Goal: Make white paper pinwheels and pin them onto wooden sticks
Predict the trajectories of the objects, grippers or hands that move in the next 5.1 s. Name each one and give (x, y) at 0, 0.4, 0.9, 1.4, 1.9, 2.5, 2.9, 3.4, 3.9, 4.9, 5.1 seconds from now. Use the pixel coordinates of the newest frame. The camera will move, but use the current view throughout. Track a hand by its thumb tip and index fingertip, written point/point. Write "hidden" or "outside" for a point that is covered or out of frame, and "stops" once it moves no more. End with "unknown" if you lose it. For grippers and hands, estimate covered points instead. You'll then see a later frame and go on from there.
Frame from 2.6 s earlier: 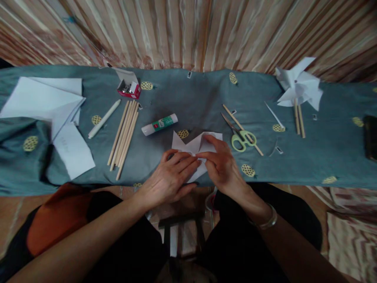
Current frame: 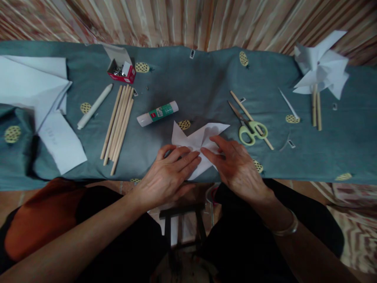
right hand: (218, 158)/(199, 151) (218, 158)/(199, 151) (215, 159)/(201, 151) (215, 159)/(201, 150) (216, 160)/(201, 150) (209, 162)/(197, 149) (215, 160)/(199, 147) (212, 161)/(194, 148) stops

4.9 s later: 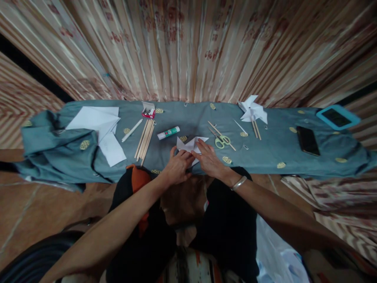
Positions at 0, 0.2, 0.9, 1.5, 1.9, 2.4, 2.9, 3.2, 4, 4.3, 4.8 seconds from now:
left hand: (190, 173)/(196, 158) (190, 173)/(196, 157) (190, 171)/(196, 158) (191, 171)/(196, 157) (192, 170)/(196, 157) (192, 169)/(196, 158) (192, 170)/(197, 156) (192, 170)/(197, 156) (195, 146)/(192, 144) (194, 144)/(191, 143) (192, 144)/(189, 141)
right hand: (200, 158)/(190, 151) (201, 159)/(190, 152) (200, 155)/(190, 151) (201, 156)/(192, 154) (202, 156)/(193, 150) (196, 145)/(199, 141) (195, 149)/(197, 138) (197, 149)/(198, 137) (197, 142)/(204, 128) (195, 144)/(203, 128) (199, 138)/(200, 132)

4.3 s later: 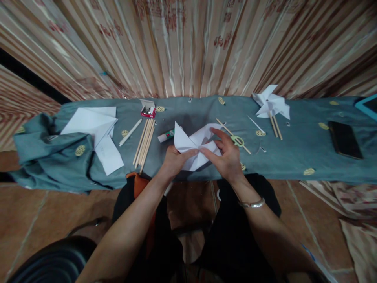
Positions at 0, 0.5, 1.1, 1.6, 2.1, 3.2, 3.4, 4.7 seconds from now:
white paper pinwheel: (197, 147) (197, 147) (198, 148) (199, 150) (188, 140) (63, 107) (69, 108) (187, 135)
left hand: (200, 151)/(196, 147) (198, 150)/(195, 146) (199, 150)/(195, 146) (200, 151)/(196, 147) (191, 139)/(186, 137) (72, 111)/(58, 103) (77, 111)/(65, 104) (190, 136)/(188, 135)
right hand: (201, 149)/(211, 129) (207, 143)/(207, 133) (201, 149)/(204, 135) (200, 150)/(203, 136) (218, 132)/(212, 131) (148, 103)/(147, 106) (159, 110)/(157, 112) (198, 144)/(193, 141)

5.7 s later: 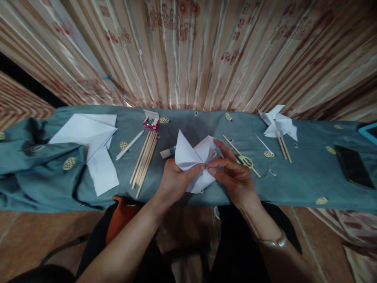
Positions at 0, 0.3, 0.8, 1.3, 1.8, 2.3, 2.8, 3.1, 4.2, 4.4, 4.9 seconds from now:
right hand: (209, 170)/(210, 167) (210, 169)/(210, 167) (209, 168)/(209, 167) (210, 169)/(209, 167) (209, 169)/(208, 168) (208, 168)/(208, 167) (207, 168)/(219, 145) (208, 167)/(220, 144) (209, 164)/(218, 145) stops

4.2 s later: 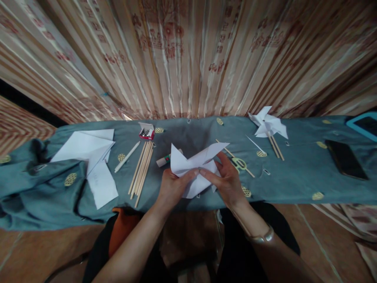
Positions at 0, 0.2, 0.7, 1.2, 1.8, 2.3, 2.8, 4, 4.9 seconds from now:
right hand: (200, 169)/(208, 151) (199, 169)/(207, 153) (200, 167)/(207, 151) (201, 168)/(208, 153) (200, 169)/(204, 158) (200, 169)/(204, 158) (201, 168)/(205, 158) (201, 170)/(205, 158) (202, 175)/(205, 163)

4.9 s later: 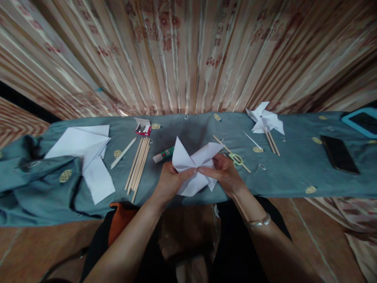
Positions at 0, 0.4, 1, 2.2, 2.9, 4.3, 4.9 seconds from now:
white paper pinwheel: (197, 167) (196, 168) (191, 170) (192, 167) (190, 168) (208, 170) (207, 176)
wooden stick: (141, 173) (141, 173) (141, 173) (141, 173) (138, 180) (210, 160) (211, 165)
left hand: (198, 170)/(196, 164) (197, 170)/(194, 166) (195, 170)/(192, 166) (144, 163)/(145, 163) (145, 160)/(147, 161) (203, 170)/(201, 173) (201, 177)/(198, 182)
right hand: (198, 170)/(201, 158) (197, 170)/(200, 158) (193, 170)/(197, 157) (195, 168)/(198, 155) (192, 169)/(196, 157) (247, 165)/(226, 153) (229, 175)/(221, 160)

